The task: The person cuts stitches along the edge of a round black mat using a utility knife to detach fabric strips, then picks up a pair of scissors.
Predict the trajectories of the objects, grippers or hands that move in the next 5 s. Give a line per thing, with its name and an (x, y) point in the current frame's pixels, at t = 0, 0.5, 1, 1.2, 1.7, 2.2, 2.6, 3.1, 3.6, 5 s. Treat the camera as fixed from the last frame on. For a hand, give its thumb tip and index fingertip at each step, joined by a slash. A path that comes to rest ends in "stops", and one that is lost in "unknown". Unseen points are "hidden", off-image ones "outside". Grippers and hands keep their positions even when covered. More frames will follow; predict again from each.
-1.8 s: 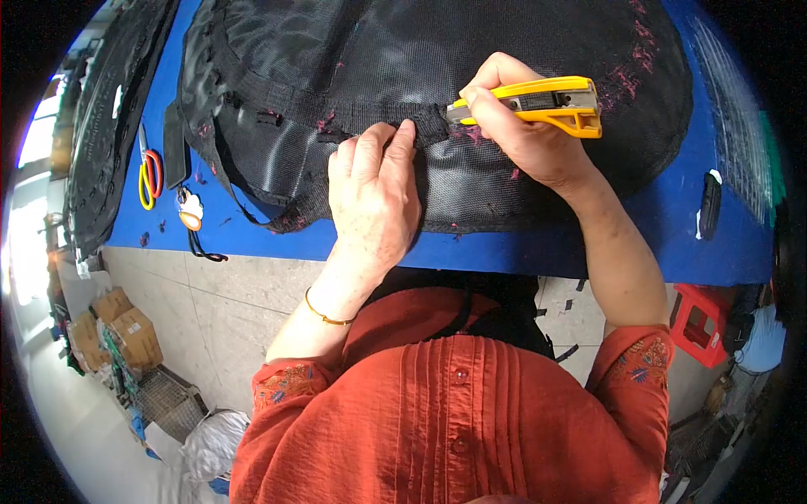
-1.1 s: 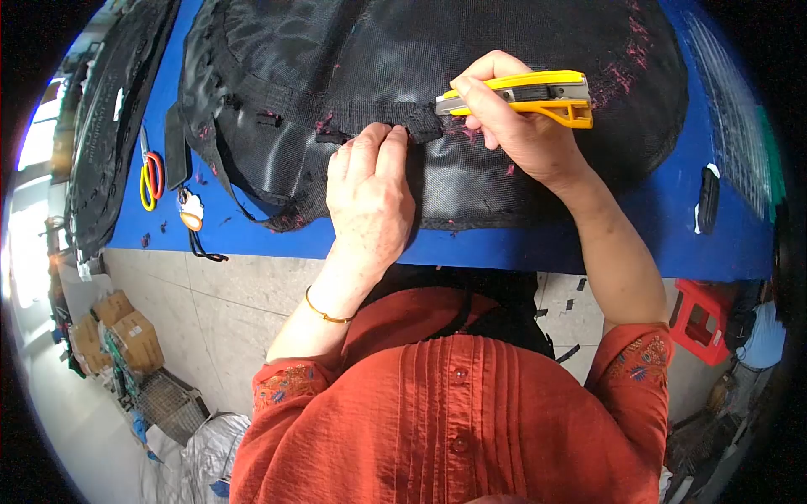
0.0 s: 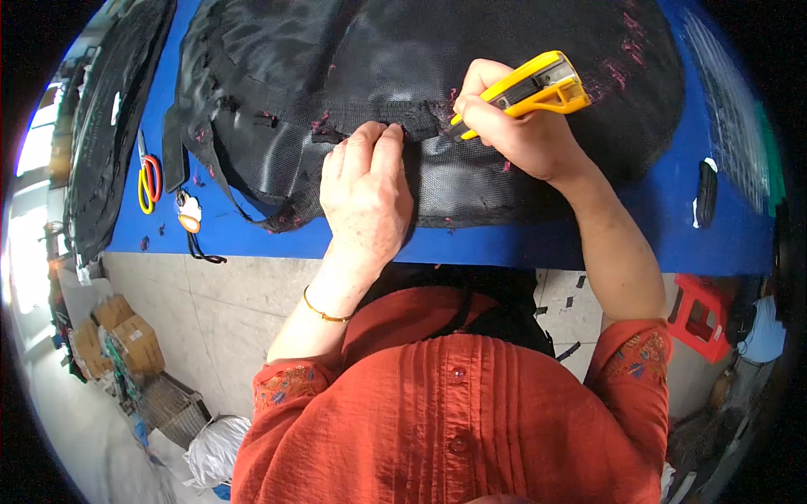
right hand: (458, 117)/(469, 118) (458, 100)/(460, 97) (453, 99)/(459, 97) (455, 110)/(461, 105) (458, 119)/(467, 116) (458, 103)/(450, 91) (453, 114)/(450, 99) (458, 113)/(458, 101) (461, 108)/(460, 102) (463, 101)/(450, 87)

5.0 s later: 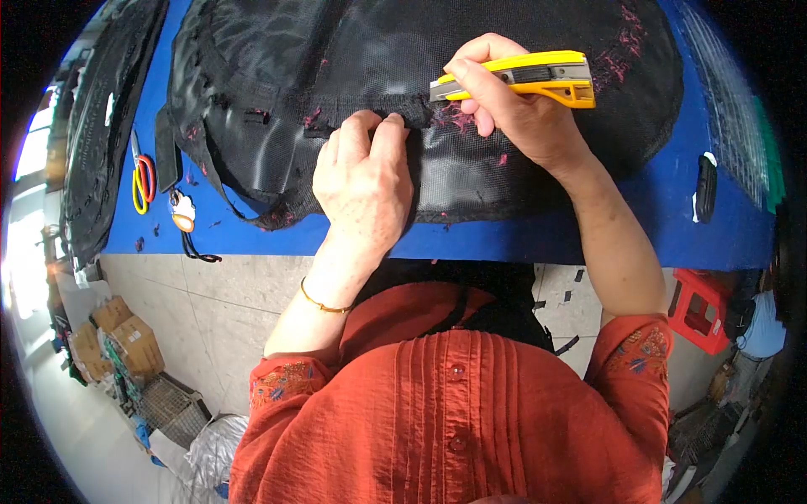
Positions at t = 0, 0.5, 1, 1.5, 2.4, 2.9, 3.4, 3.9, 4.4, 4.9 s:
yellow utility knife: (525, 77) (529, 128) (523, 162) (520, 140) (528, 149) (513, 158) (515, 157) (513, 161) (505, 179) (517, 157)
left hand: (400, 135)/(395, 118) (400, 134)/(398, 118) (399, 138)/(401, 121) (398, 138)/(400, 122) (396, 139)/(398, 130) (396, 140)/(399, 133) stops
right hand: (459, 94)/(445, 79) (471, 117)/(465, 98) (462, 154)/(461, 137) (462, 128)/(466, 104) (470, 137)/(473, 118) (462, 142)/(469, 118) (463, 138)/(469, 114) (460, 143)/(468, 116) (450, 161)/(456, 144) (465, 139)/(467, 118)

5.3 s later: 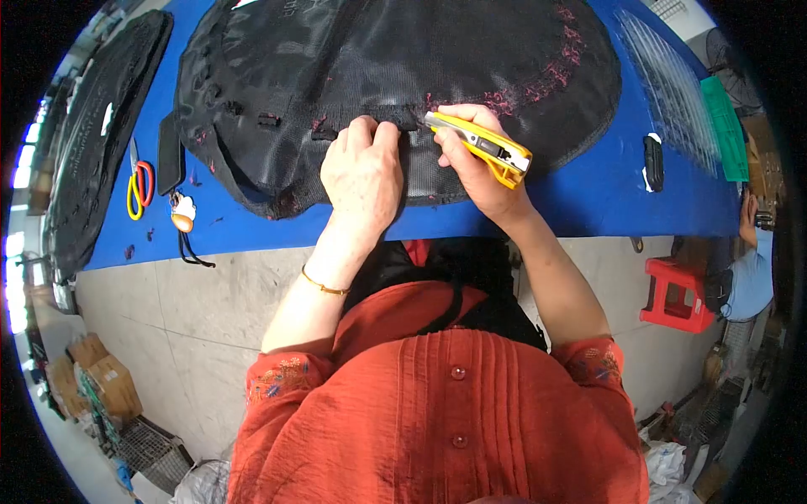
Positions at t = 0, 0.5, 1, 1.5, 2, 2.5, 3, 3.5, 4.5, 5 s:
yellow utility knife: (484, 144) (491, 139) (487, 134) (487, 134) (486, 133) (489, 131) (487, 125) (486, 117) stops
right hand: (443, 134)/(441, 116) (454, 126)/(452, 108) (448, 125)/(445, 108) (449, 124)/(446, 107) (448, 124)/(444, 107) (452, 121)/(447, 105) (450, 119)/(444, 104) (450, 113)/(438, 101) (448, 113)/(444, 100) (452, 110)/(443, 94)

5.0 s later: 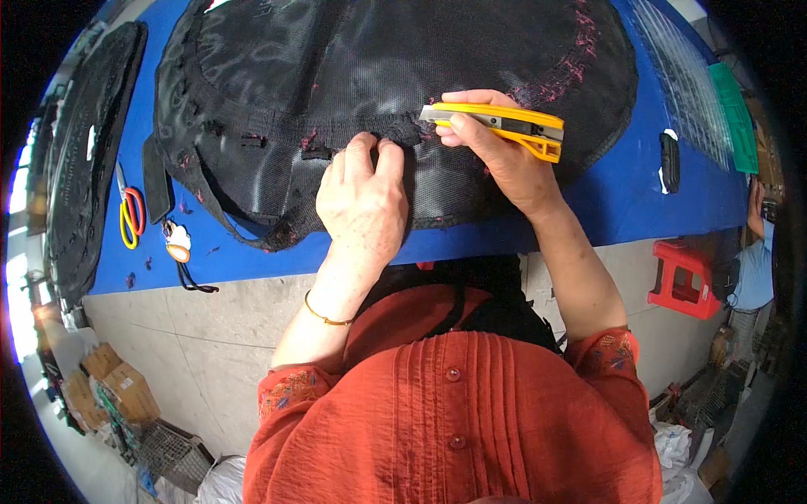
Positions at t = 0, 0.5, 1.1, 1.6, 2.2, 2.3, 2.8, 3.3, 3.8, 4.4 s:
yellow utility knife: (501, 126) (493, 122) (498, 133) (500, 140) (506, 139) (507, 138) (514, 138) (512, 136) (513, 140) (491, 133)
left hand: (391, 158)/(390, 144) (385, 164)/(389, 146) (387, 162)/(388, 147) (387, 163)/(390, 149) (391, 163)/(392, 155) (394, 161)/(392, 154) (403, 152)/(382, 138) (416, 153)/(386, 141) (402, 143)/(390, 153) (400, 144)/(389, 153)
right hand: (460, 120)/(448, 100) (453, 121)/(440, 103) (454, 126)/(445, 111) (456, 130)/(449, 114) (463, 131)/(453, 118) (464, 131)/(453, 118) (472, 126)/(464, 111) (471, 124)/(459, 110) (469, 127)/(461, 113) (445, 121)/(438, 105)

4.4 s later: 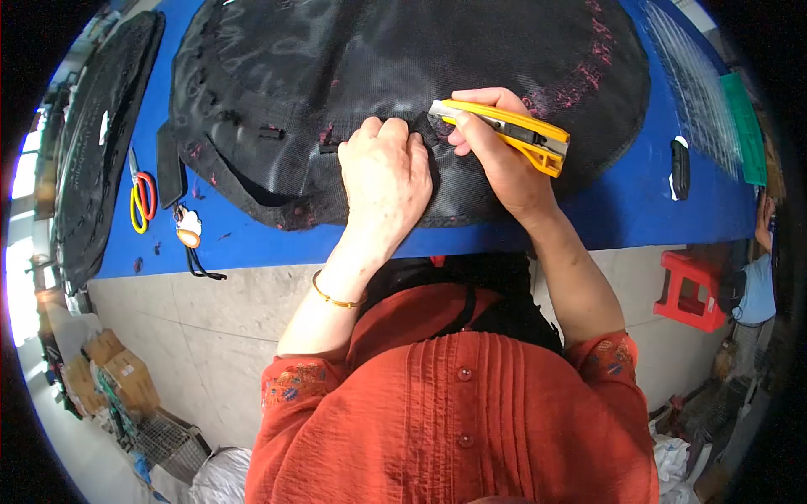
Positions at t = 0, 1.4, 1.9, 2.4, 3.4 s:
right hand: (462, 116)/(455, 101) (462, 123)/(457, 108) (463, 125)/(458, 109) (461, 126)/(457, 111) (462, 139)/(459, 126)

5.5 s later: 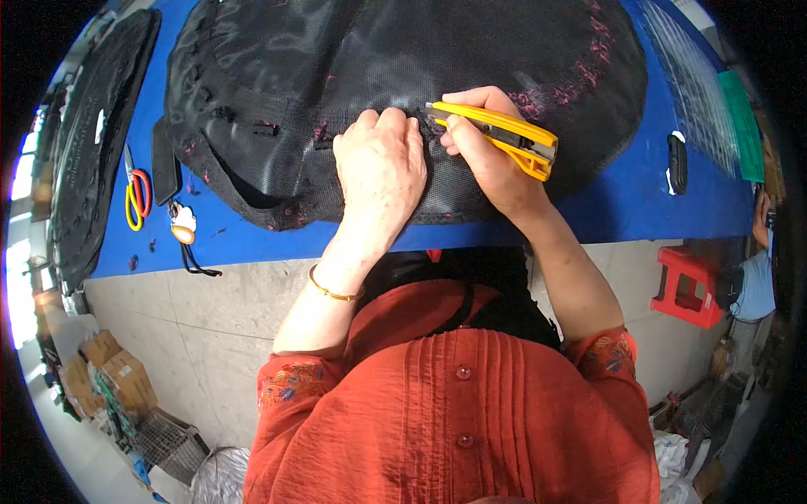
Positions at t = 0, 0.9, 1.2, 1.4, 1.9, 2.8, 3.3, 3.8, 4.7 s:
right hand: (453, 127)/(450, 111) (459, 129)/(454, 117) (459, 125)/(458, 113) (464, 120)/(463, 107) (463, 102)/(466, 92) (465, 111)/(473, 97) (460, 109)/(469, 95) (461, 111)/(466, 97) (457, 120)/(454, 99)

